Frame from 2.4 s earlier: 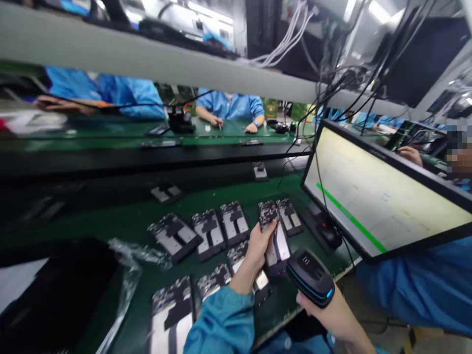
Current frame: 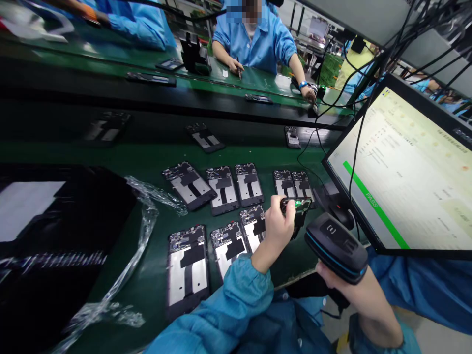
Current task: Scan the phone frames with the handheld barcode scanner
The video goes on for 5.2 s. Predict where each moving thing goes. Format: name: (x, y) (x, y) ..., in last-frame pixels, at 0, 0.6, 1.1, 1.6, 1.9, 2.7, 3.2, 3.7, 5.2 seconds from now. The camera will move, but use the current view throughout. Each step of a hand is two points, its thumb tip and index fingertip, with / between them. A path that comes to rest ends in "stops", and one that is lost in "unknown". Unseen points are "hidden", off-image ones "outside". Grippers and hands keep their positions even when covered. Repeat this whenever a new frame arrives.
handheld barcode scanner: (336, 248) (344, 225) (345, 223) (343, 222) (345, 220) (348, 223) (338, 223) (338, 222) (327, 236)
black and silver phone frame: (297, 213) (306, 254) (308, 255) (309, 254) (308, 255) (307, 253) (306, 254) (307, 254) (322, 266)
left hand: (291, 200)/(289, 201) (309, 217)/(308, 222) (308, 218)/(307, 222) (309, 219)/(308, 223) (309, 219)/(308, 223) (311, 218)/(308, 223) (312, 222)/(310, 219) (312, 221)/(309, 218) (135, 144)/(128, 138)
right hand: (319, 263)/(325, 262) (343, 246)/(338, 240) (344, 244)/(343, 238) (344, 244)/(343, 238) (345, 242)/(344, 235) (350, 246)/(354, 241) (337, 245)/(349, 245) (338, 243)/(348, 244) (322, 249)/(315, 241)

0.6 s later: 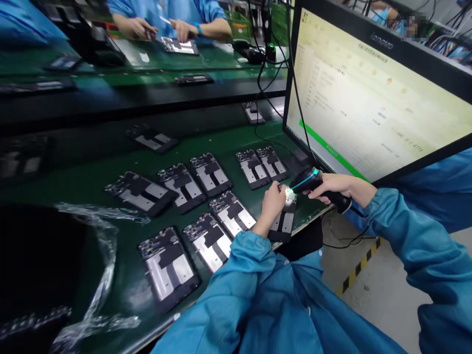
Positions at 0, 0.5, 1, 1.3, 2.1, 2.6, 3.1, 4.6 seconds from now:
handheld barcode scanner: (308, 181) (308, 178) (307, 178) (307, 176) (310, 177) (298, 180) (298, 179) (298, 196)
black and silver phone frame: (283, 218) (284, 218) (284, 217) (284, 218) (282, 217) (283, 218) (284, 218) (293, 222)
left hand: (283, 187)/(283, 191) (283, 188)/(283, 191) (283, 188)/(283, 192) (283, 188)/(283, 192) (285, 186)/(284, 192) (287, 190)/(286, 188) (287, 189)/(284, 187) outside
right hand: (310, 199)/(307, 196) (310, 197)/(310, 193) (311, 197)/(311, 193) (311, 195)/(312, 190) (315, 197)/(320, 192) (302, 200)/(313, 196) (302, 198)/(312, 196) (294, 209)/(289, 205)

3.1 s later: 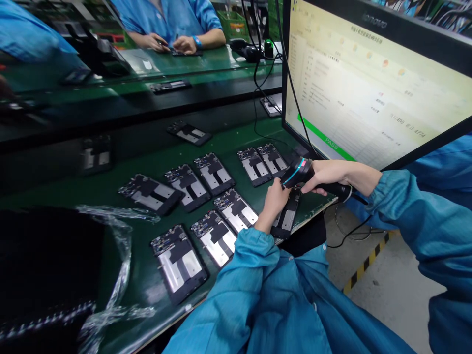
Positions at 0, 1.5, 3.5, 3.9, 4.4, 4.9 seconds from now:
handheld barcode scanner: (299, 173) (300, 191) (330, 183) (303, 175) (287, 163) (290, 149)
black and silver phone frame: (287, 213) (295, 216) (260, 114) (266, 111) stops
black and silver phone frame: (189, 133) (189, 133) (189, 133) (189, 133) (217, 98) (223, 95)
left hand: (290, 185)/(287, 183) (27, 161)/(20, 159) (249, 110)/(240, 111) (254, 117)/(244, 113) (245, 118)/(223, 116) (242, 124)/(223, 115)
right hand: (304, 192)/(313, 190) (296, 204)/(291, 200) (320, 189)/(313, 182) (298, 183)/(295, 179) (300, 180)/(292, 165) (287, 161)/(294, 150)

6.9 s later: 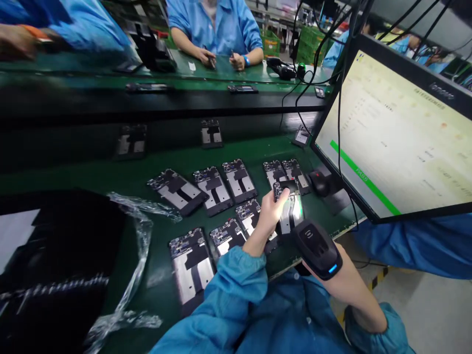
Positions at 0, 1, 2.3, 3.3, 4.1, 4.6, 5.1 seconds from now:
handheld barcode scanner: (317, 249) (301, 225) (337, 207) (345, 206) (350, 207) (354, 208) (359, 209)
black and silver phone frame: (289, 206) (276, 196) (303, 230) (299, 231) stops
left hand: (289, 190)/(289, 192) (268, 186)/(268, 200) (308, 205)/(304, 206) (303, 205)/(298, 209) stops
right hand: (309, 263)/(308, 244) (290, 240)/(292, 224) (336, 224)/(335, 219) (343, 227)/(344, 221) (349, 227)/(348, 222) (354, 228)/(350, 223) (358, 230)/(356, 225)

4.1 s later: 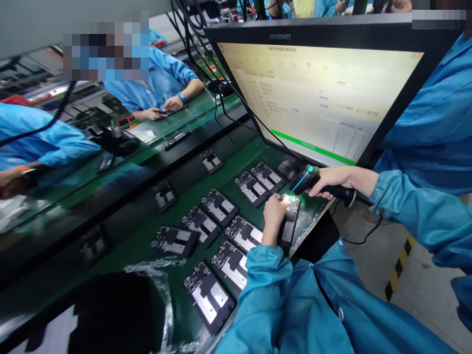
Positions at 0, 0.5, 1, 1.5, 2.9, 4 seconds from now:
handheld barcode scanner: (306, 180) (309, 179) (312, 177) (315, 179) (302, 184) (289, 190)
right hand: (311, 199)/(312, 193) (315, 198)/(314, 193) (318, 197)/(318, 193) (321, 199)/(321, 194) (310, 200)/(309, 197) (299, 208)/(306, 205)

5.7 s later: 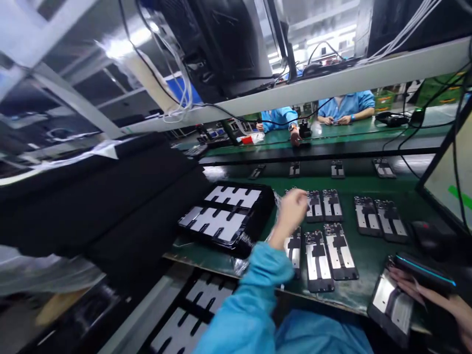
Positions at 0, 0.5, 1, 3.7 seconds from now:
handheld barcode scanner: hidden (413, 262) (423, 282) (415, 213)
black and silver phone frame: hidden (388, 292) (402, 307) (413, 166)

